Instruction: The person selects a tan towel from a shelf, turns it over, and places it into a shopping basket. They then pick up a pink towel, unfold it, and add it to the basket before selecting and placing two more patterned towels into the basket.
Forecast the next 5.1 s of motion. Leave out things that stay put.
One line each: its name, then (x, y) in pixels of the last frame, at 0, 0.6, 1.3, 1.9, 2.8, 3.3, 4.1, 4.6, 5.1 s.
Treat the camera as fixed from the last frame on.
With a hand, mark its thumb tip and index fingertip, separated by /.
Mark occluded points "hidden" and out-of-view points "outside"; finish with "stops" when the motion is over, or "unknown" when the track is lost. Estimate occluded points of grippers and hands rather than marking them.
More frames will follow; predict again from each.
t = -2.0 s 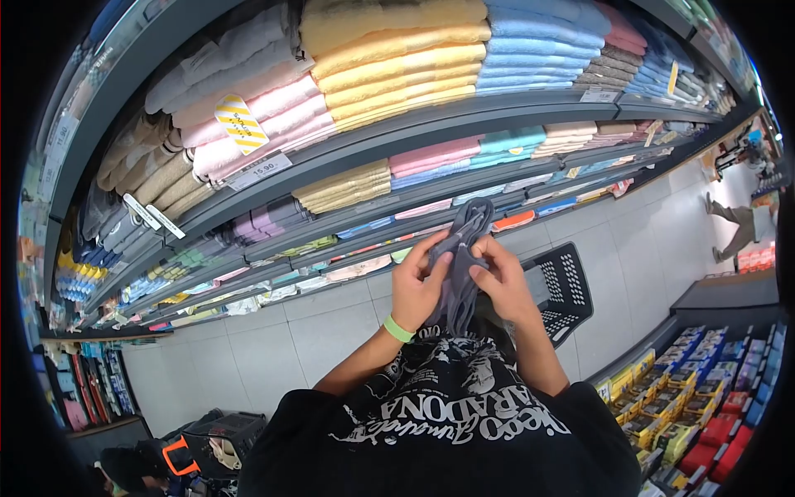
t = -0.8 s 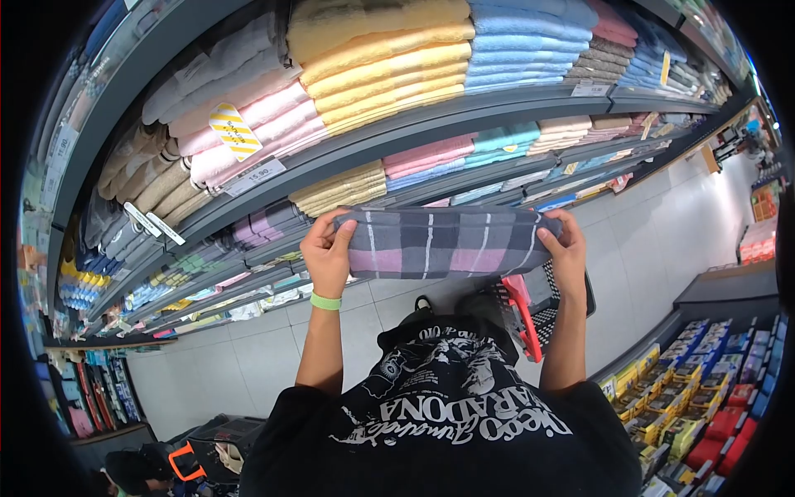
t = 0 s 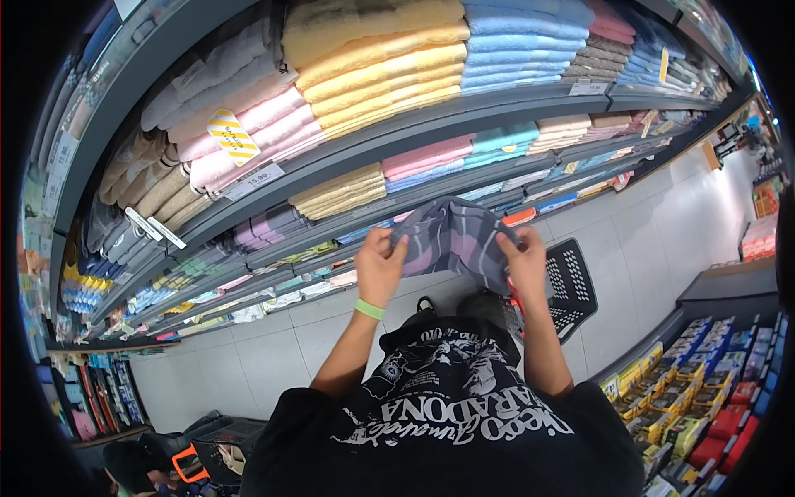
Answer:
gray and purple plaid towel: (451, 239) (454, 241) (470, 251) (465, 251) (555, 285) (546, 278) (542, 294) (532, 286) (533, 280)
left hand: (406, 240)/(396, 234) (446, 248)/(432, 246) (458, 260)/(451, 241) (459, 265)/(451, 244) (567, 264)/(564, 256) (561, 271)/(554, 263) (552, 281)/(549, 275) (533, 274)/(532, 265) (532, 271)/(531, 262)
right hand: (502, 238)/(509, 239) (464, 257)/(476, 247) (471, 265)/(477, 255) (472, 270)/(466, 255) (597, 274)/(587, 270) (578, 274)/(574, 273) (561, 299)/(558, 300) (550, 291)/(550, 294) (552, 284)/(559, 289)

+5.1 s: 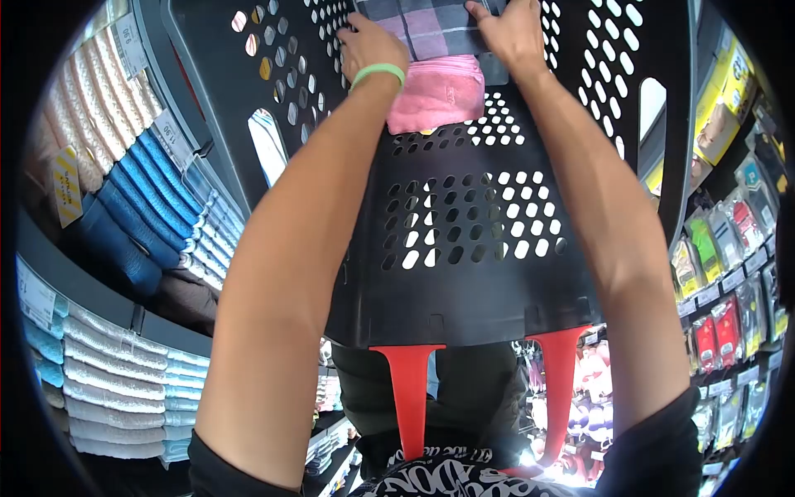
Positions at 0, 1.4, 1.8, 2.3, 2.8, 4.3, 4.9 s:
gray and purple plaid towel: (429, 27) (430, 11) (430, 11) (430, 11) (430, 11) hidden hidden
black shopping basket with red handle: (447, 162) (442, 275) (389, 466) (393, 457) (395, 469) (402, 450) (388, 443)
left hand: (396, 38)/(364, 25) (356, 398)/(357, 391) (369, 383)/(370, 376) (404, 359)/(401, 355) (368, 389)/(369, 382) (387, 390)/(387, 386) (336, 457)/(333, 455)
right hand: (477, 3)/outside (478, 399)/(472, 382) (418, 442)/(440, 426) (409, 440)/(430, 430) (401, 451)/(413, 439) (363, 449)/(387, 430) (393, 436)/(395, 430)

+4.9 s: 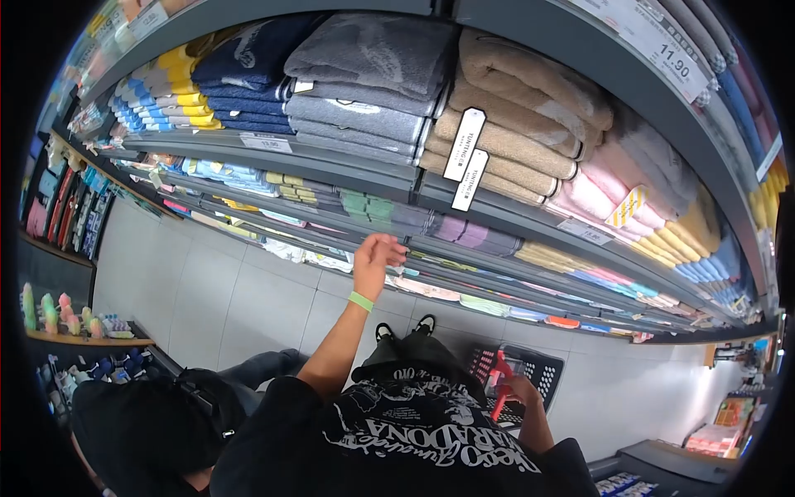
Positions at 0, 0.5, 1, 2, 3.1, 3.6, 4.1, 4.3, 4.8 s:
black shopping basket with red handle: (519, 380) (519, 367) (491, 356) (371, 307) (284, 293) (246, 268) (209, 261) (169, 242) (169, 242)
left hand: (389, 242)/(397, 242) (373, 195)/(379, 206) (357, 188)/(366, 195) (301, 260)/(304, 262) (221, 287)/(222, 290) (199, 268)/(201, 272) (185, 265)/(189, 264) (178, 269)/(183, 266) (164, 209)/(169, 209)
right hand: (500, 381)/(500, 382) (477, 372)/(476, 375) (466, 367)/(461, 371) (371, 346)/(365, 329) (294, 301)/(302, 306) (252, 270)/(261, 282) (236, 249)/(244, 263) (209, 219)/(216, 218) (158, 153)/(160, 151)

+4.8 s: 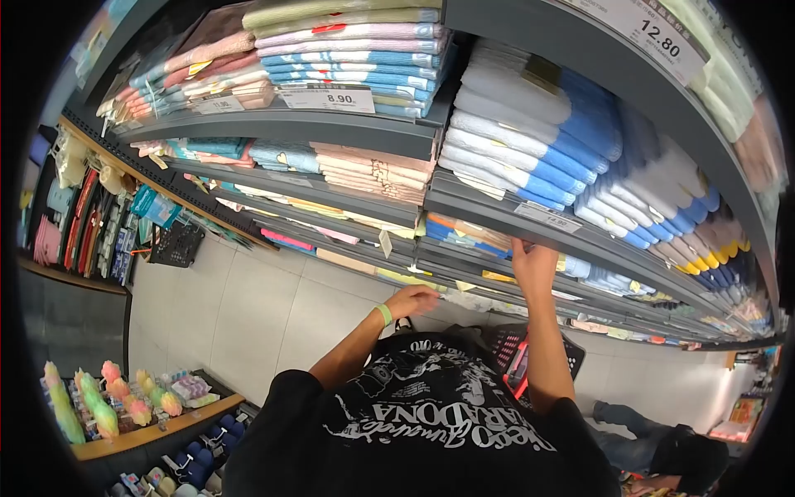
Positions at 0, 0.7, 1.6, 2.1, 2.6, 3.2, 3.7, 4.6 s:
orange and beige plaid towel: (475, 230) (481, 260) (420, 313) (389, 328) (391, 320) (418, 314) (408, 315) (413, 320)
left hand: (430, 299)/(436, 297) (444, 227)/(477, 229) (400, 290)/(425, 277) (371, 308)/(396, 285) (334, 287)/(366, 269) (330, 262)/(368, 254) (386, 274)/(418, 273) (411, 310)/(426, 281)
right hand: (520, 237)/(525, 234) (516, 303)/(519, 290) (466, 315)/(473, 289) (412, 309)/(416, 272) (472, 314)/(475, 303) (506, 303)/(513, 290) (426, 284)/(429, 265) (418, 278)/(429, 247)

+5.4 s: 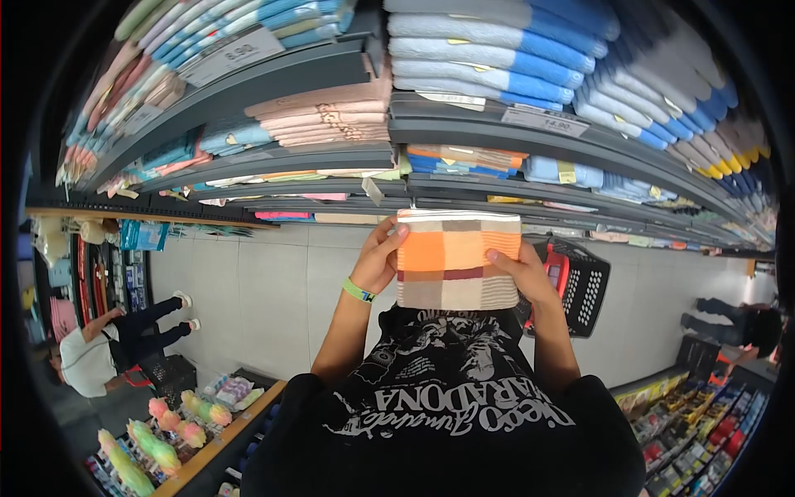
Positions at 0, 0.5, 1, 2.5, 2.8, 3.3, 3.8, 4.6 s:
black shopping basket with red handle: (571, 288) (571, 288) (571, 288) (571, 288) (571, 288) (571, 288) (570, 290) (518, 281)
orange and beige plaid towel: (458, 260) (522, 269) (574, 298) (543, 277) stops
left hand: (408, 232)/(413, 219) (501, 266)/(494, 244) (568, 287)/(564, 268) (534, 264)/(536, 259) (544, 271)/(543, 271) (528, 248)/(531, 248) (401, 328)/(400, 325) (352, 355)/(355, 351)
right hand: (491, 255)/(485, 242) (551, 266)/(546, 257) (586, 313)/(581, 299) (525, 295)/(521, 297) (536, 303)/(532, 301) (574, 297)/(569, 295) (544, 284)/(543, 289) (515, 279)/(515, 285)

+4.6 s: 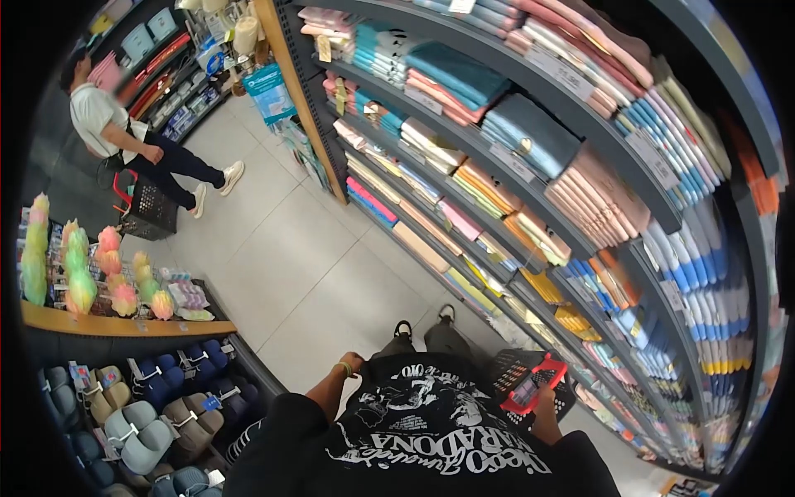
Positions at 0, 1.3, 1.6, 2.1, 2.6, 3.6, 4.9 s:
black shopping basket with red handle: (528, 388) (479, 314) (448, 294) (417, 286) (402, 271) (408, 284) (408, 284)
orange and beige plaid towel: (530, 398) (530, 398) (530, 398) (530, 398) (530, 398) (530, 398) (399, 272)
left hand: (365, 363)/(366, 361) (341, 235)/(346, 235) (318, 222)/(322, 224) (285, 232)/(287, 236) (295, 236)/(297, 239) (317, 269)/(316, 254) (389, 279)/(379, 273)
right hand: (541, 383)/(538, 387) (431, 320)/(429, 322) (399, 267)/(398, 273) (365, 252)/(381, 259) (331, 231)/(347, 237) (385, 387)/(382, 386) (350, 331)/(349, 331)

